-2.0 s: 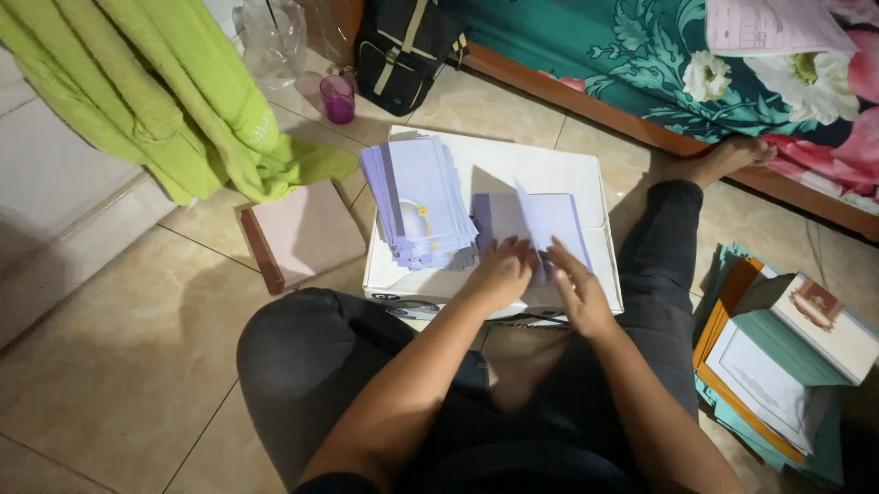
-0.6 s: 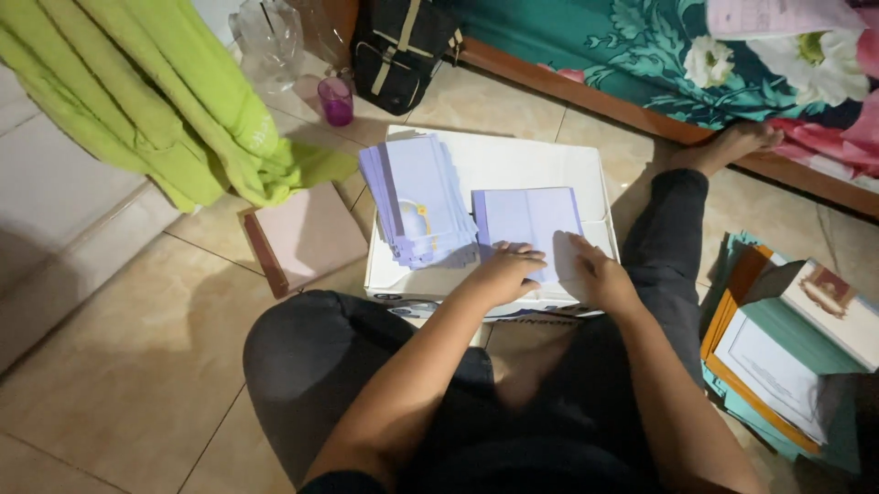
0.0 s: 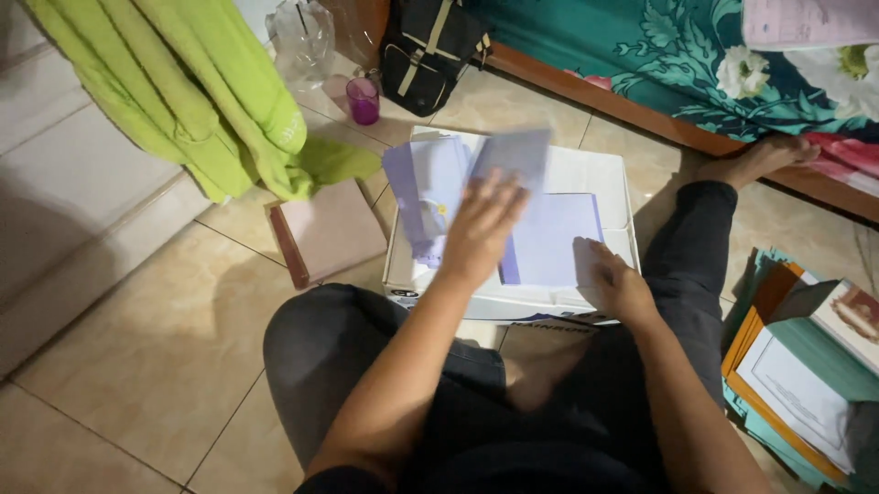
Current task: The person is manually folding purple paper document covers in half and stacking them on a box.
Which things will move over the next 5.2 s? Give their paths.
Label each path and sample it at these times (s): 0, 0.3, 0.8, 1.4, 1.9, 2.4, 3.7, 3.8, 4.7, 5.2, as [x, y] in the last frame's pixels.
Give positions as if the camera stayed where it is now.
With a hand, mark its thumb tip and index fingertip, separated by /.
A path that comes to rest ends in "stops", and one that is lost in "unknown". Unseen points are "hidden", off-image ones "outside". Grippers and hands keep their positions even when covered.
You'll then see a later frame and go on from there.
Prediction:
purple paper cover: [510, 172] [438, 177] [439, 187] [439, 187] [439, 187] [439, 187] [439, 187] [439, 187] hidden hidden
purple paper cover: [552, 239] [552, 239] [553, 225] [550, 230] [516, 225] [517, 223] [526, 226] [528, 227] [441, 185] [441, 185]
purple paper cover: hidden hidden hidden hidden [566, 222] [566, 222] [566, 222] [566, 222] [566, 222] [544, 227]
left hand: [506, 210]/[534, 189] [458, 236]/[464, 210] [550, 274]/[552, 246] [549, 278]/[541, 267] [538, 282]/[534, 242] [541, 273]/[533, 243] [552, 272]/[564, 251] [530, 264]/[552, 245] [531, 250]/[532, 228] [550, 276]/[553, 266]
right hand: [597, 275]/[592, 246] [592, 272]/[591, 243] [585, 270]/[610, 257] [603, 252]/[605, 242] [553, 273]/[552, 255] [565, 265]/[545, 236] [595, 272]/[583, 256] [596, 273]/[583, 256] [586, 277]/[582, 260] [597, 261]/[604, 242]

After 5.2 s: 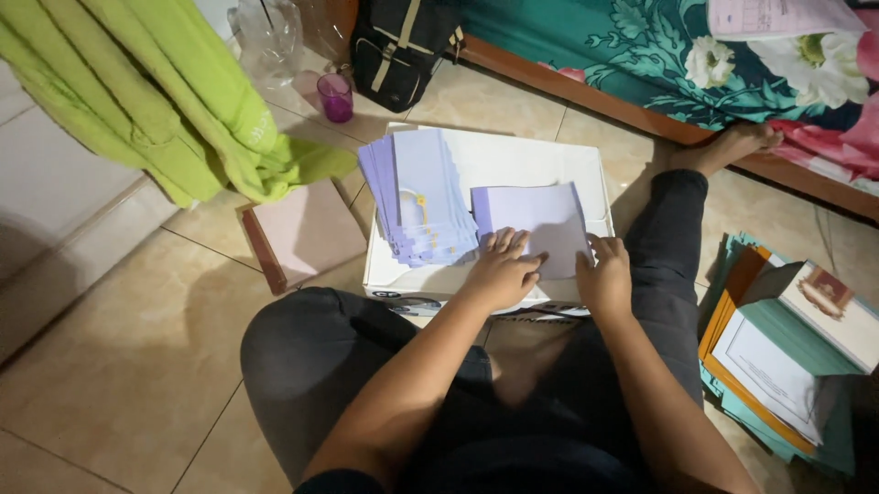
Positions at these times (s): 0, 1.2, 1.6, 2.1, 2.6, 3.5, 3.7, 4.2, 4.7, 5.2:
purple paper cover: [530, 226] [505, 222] [502, 225] [506, 229] [436, 180] [423, 194] stops
purple paper cover: hidden [547, 222] [547, 222] [547, 222] [547, 222] [518, 227] [497, 229] [497, 222] [503, 226] [531, 205]
left hand: [537, 275]/[539, 265] [535, 272]/[522, 249] [542, 289]/[544, 265] [516, 276]/[554, 242] [449, 225]/[469, 203] [534, 274]/[537, 266] [532, 247]/[518, 203] [516, 268]/[518, 240] [540, 283]/[549, 272] [534, 228]/[557, 203]
right hand: [582, 258]/[588, 238] [533, 241]/[526, 210] [579, 276]/[558, 252] [585, 274]/[565, 251] [588, 275]/[570, 252] [544, 268]/[548, 260] [526, 286]/[526, 267] [530, 228]/[519, 197] [575, 280]/[562, 260] [580, 276]/[566, 258]

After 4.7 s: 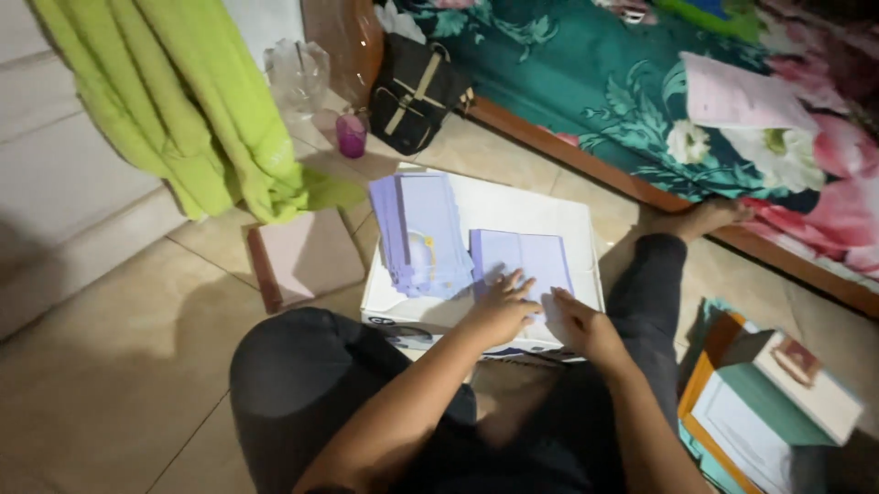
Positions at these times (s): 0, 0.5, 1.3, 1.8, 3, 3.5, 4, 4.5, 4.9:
purple paper cover: [499, 263] [528, 244] [420, 226] [420, 226] [420, 226] [420, 226] hidden hidden hidden
purple paper cover: [545, 262] [545, 262] [532, 270] [514, 264] [502, 265] [483, 193] [419, 227] stops
purple paper cover: hidden hidden hidden [540, 268] [540, 268] [540, 268] [540, 268] [525, 271] [523, 273]
left hand: [531, 321]/[539, 310] [528, 267]/[550, 245] [530, 315]/[531, 292] [514, 282]/[507, 246] [551, 332]/[545, 303] [492, 240]/[517, 224] [534, 304]/[530, 278] [532, 316]/[535, 300] [533, 319]/[528, 307]
right hand: [564, 319]/[552, 300] [569, 316]/[556, 298] [555, 308]/[576, 287] [542, 301]/[533, 286] [558, 314]/[559, 287] [558, 316]/[555, 293] [556, 305]/[572, 285] [563, 299]/[573, 290] [574, 291]/[582, 272]

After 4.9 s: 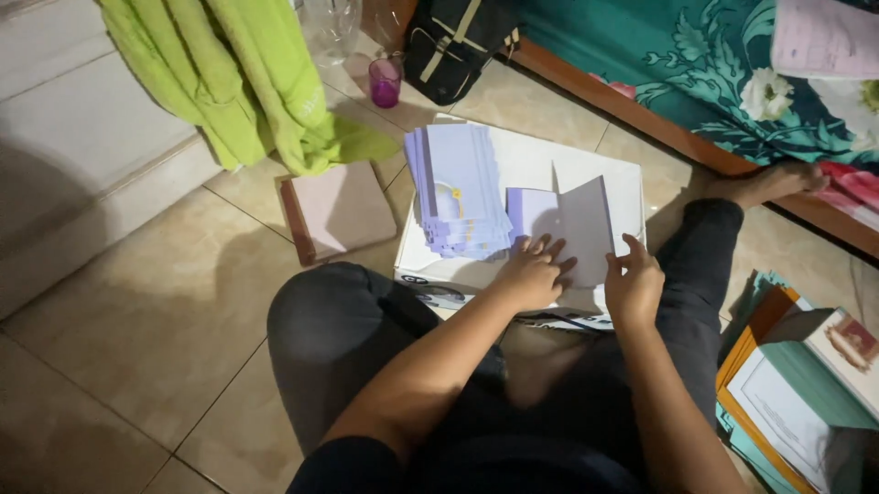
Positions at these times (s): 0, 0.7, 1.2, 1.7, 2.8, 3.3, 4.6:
purple paper cover: [567, 236] [554, 228] [530, 221] [535, 230] [462, 176] stops
purple paper cover: hidden [595, 225] [595, 225] [595, 225] [571, 233] [576, 232] [536, 219]
left hand: [565, 284]/[560, 272] [561, 235]/[537, 200] [535, 271]/[541, 259] [562, 293]/[547, 268] [568, 275]/[575, 258] [562, 277]/[567, 270] [561, 280]/[550, 247]
right hand: [611, 258]/[623, 239] [573, 267]/[566, 254] [556, 230]/[555, 201] [611, 285]/[613, 254] [596, 273]/[615, 259] [616, 269]/[622, 249] [564, 225]/[557, 199]

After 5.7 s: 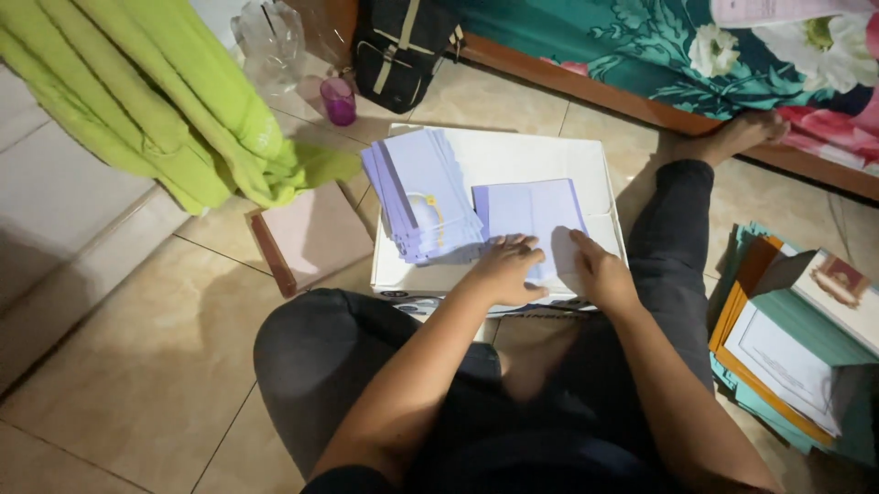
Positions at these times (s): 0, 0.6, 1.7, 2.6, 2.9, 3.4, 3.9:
purple paper cover: [508, 224] [509, 230] [418, 182] [417, 192] stops
purple paper cover: [555, 213] [555, 213] [555, 213] [532, 225] [504, 227] [497, 222] [496, 225]
left hand: [545, 293]/[538, 263] [531, 290]/[528, 253] [439, 221]/[444, 195] [529, 280]/[526, 269] [528, 236]/[512, 198] [521, 261]/[519, 246] [541, 281]/[542, 261]
right hand: [583, 260]/[573, 238] [581, 264]/[573, 241] [577, 266]/[571, 237] [575, 252]/[571, 233] [554, 255]/[543, 248] [533, 225]/[521, 197] [575, 267]/[567, 226]

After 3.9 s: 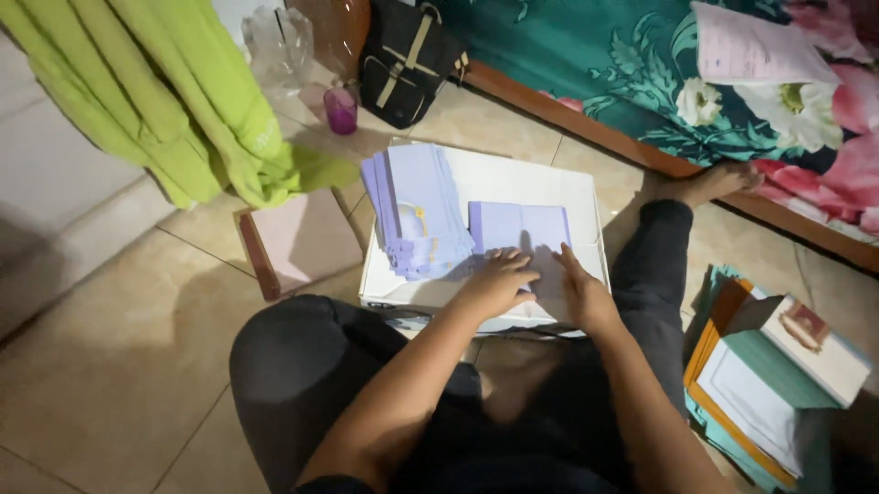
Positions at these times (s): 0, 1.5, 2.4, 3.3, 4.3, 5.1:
purple paper cover: [499, 237] [433, 191] [425, 192] [425, 192] [425, 192] hidden
purple paper cover: [547, 232] [547, 232] [544, 237] [498, 229] [489, 159] [420, 200]
left hand: [535, 297]/[537, 277] [448, 241]/[448, 212] [531, 295]/[532, 269] [513, 277]/[515, 256] [494, 215]/[513, 192] [534, 293]/[540, 267]
right hand: [569, 285]/[563, 244] [563, 281]/[558, 251] [558, 280]/[574, 256] [530, 244]/[516, 215] [569, 285]/[565, 254] [564, 278]/[577, 269]

